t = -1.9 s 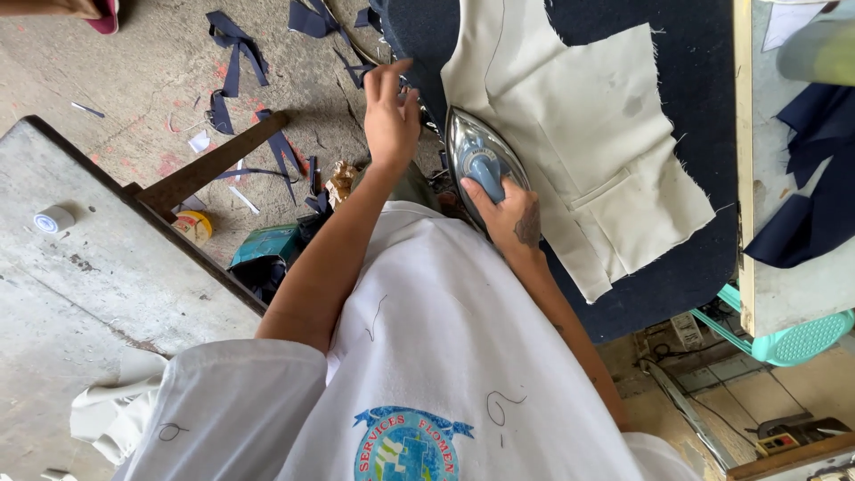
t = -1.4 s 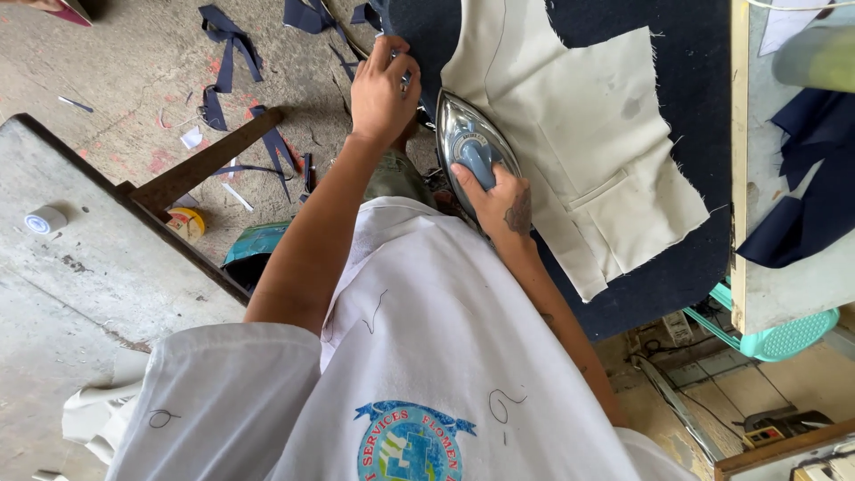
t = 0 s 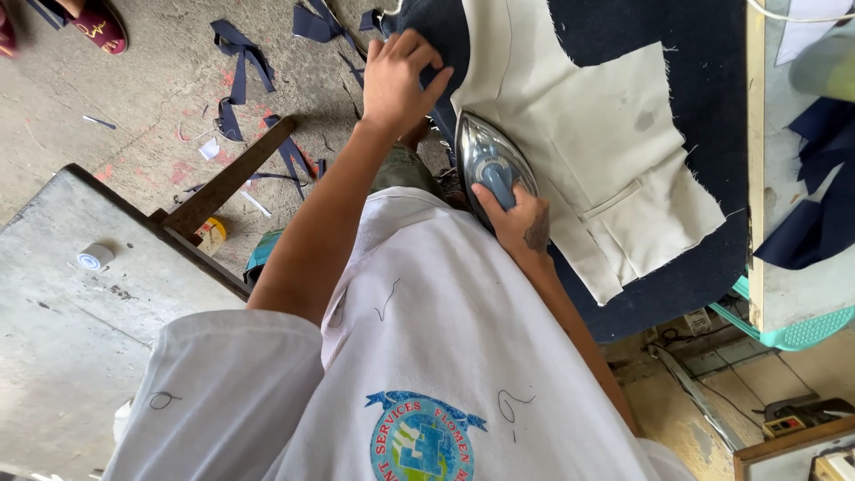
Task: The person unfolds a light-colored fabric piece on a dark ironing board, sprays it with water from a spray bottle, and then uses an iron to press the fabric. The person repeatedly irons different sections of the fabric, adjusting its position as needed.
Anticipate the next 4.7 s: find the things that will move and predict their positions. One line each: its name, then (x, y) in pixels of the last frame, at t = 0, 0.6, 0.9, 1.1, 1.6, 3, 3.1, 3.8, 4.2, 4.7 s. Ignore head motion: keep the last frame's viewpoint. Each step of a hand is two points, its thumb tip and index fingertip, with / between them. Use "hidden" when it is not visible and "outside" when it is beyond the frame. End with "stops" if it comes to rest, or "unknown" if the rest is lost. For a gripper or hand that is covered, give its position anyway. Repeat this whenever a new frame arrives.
blue and chrome clothes iron: (494, 170) (482, 150) (488, 157) (482, 160) (479, 153) (483, 133) (484, 132) (500, 201) (462, 138) (463, 116)
left hand: (449, 70)/(434, 68) (472, 63)/(441, 57) (466, 84)/(444, 64) (466, 89)/(441, 62) (470, 81)/(440, 56) (470, 31)/outside (470, 44)/outside (475, 32)/outside (478, 37)/outside (471, 19)/outside
right hand: (476, 188)/(501, 210) (462, 170)/(481, 192) (465, 185)/(495, 209) (459, 186)/(482, 204) (454, 174)/(481, 197) (462, 149)/(476, 175) (464, 148)/(477, 175) (477, 217)/(492, 239) (436, 153)/(450, 177) (440, 129)/(458, 165)

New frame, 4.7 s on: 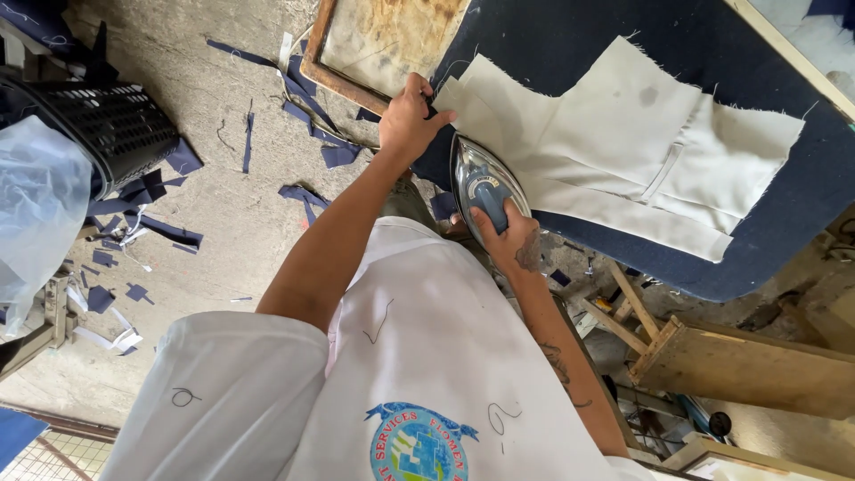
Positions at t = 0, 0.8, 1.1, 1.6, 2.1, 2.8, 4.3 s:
blue and chrome clothes iron: (486, 191) (479, 173) (474, 166) (471, 157) (465, 115) (567, 145) (517, 242)
left hand: (454, 113)/(425, 96) (450, 102)/(425, 96) (449, 94)/(435, 76) (425, 74)/(425, 75) (385, 71)/(385, 76) (382, 109)/(368, 125) (437, 113)/(431, 104)
right hand: (473, 212)/(502, 227) (467, 186)/(494, 206) (463, 177)/(489, 194) (460, 166)/(486, 171) (458, 113)/(483, 133) (577, 150)/(571, 190) (499, 247)/(518, 267)

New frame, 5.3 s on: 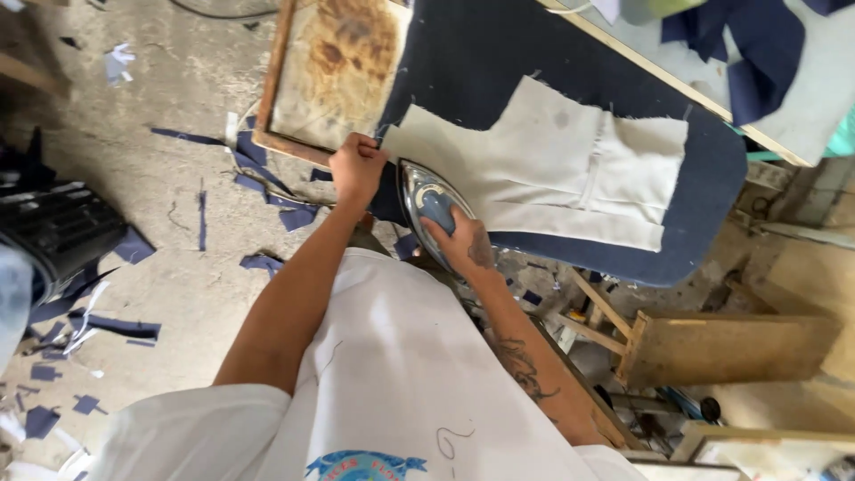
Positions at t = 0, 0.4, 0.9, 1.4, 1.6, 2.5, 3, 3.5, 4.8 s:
blue and chrome clothes iron: (433, 210) (425, 197) (418, 171) (580, 272) (570, 271) (474, 232) (476, 234) (530, 246) (507, 241)
left hand: (385, 156)/(375, 149) (358, 154)/(353, 153) (311, 252)/(315, 252) (416, 273)/(411, 265) (419, 245)/(411, 232) (412, 217)/(413, 222) (412, 219)/(411, 224) (424, 238)/(419, 222) (447, 240)/(448, 241)
right hand: (423, 210)/(448, 224) (416, 195)/(440, 206) (412, 163)/(434, 176) (575, 280)/(603, 282) (570, 280)/(597, 284) (472, 244)/(494, 246) (472, 243)/(495, 243) (529, 258)/(561, 267) (507, 249)/(528, 251)

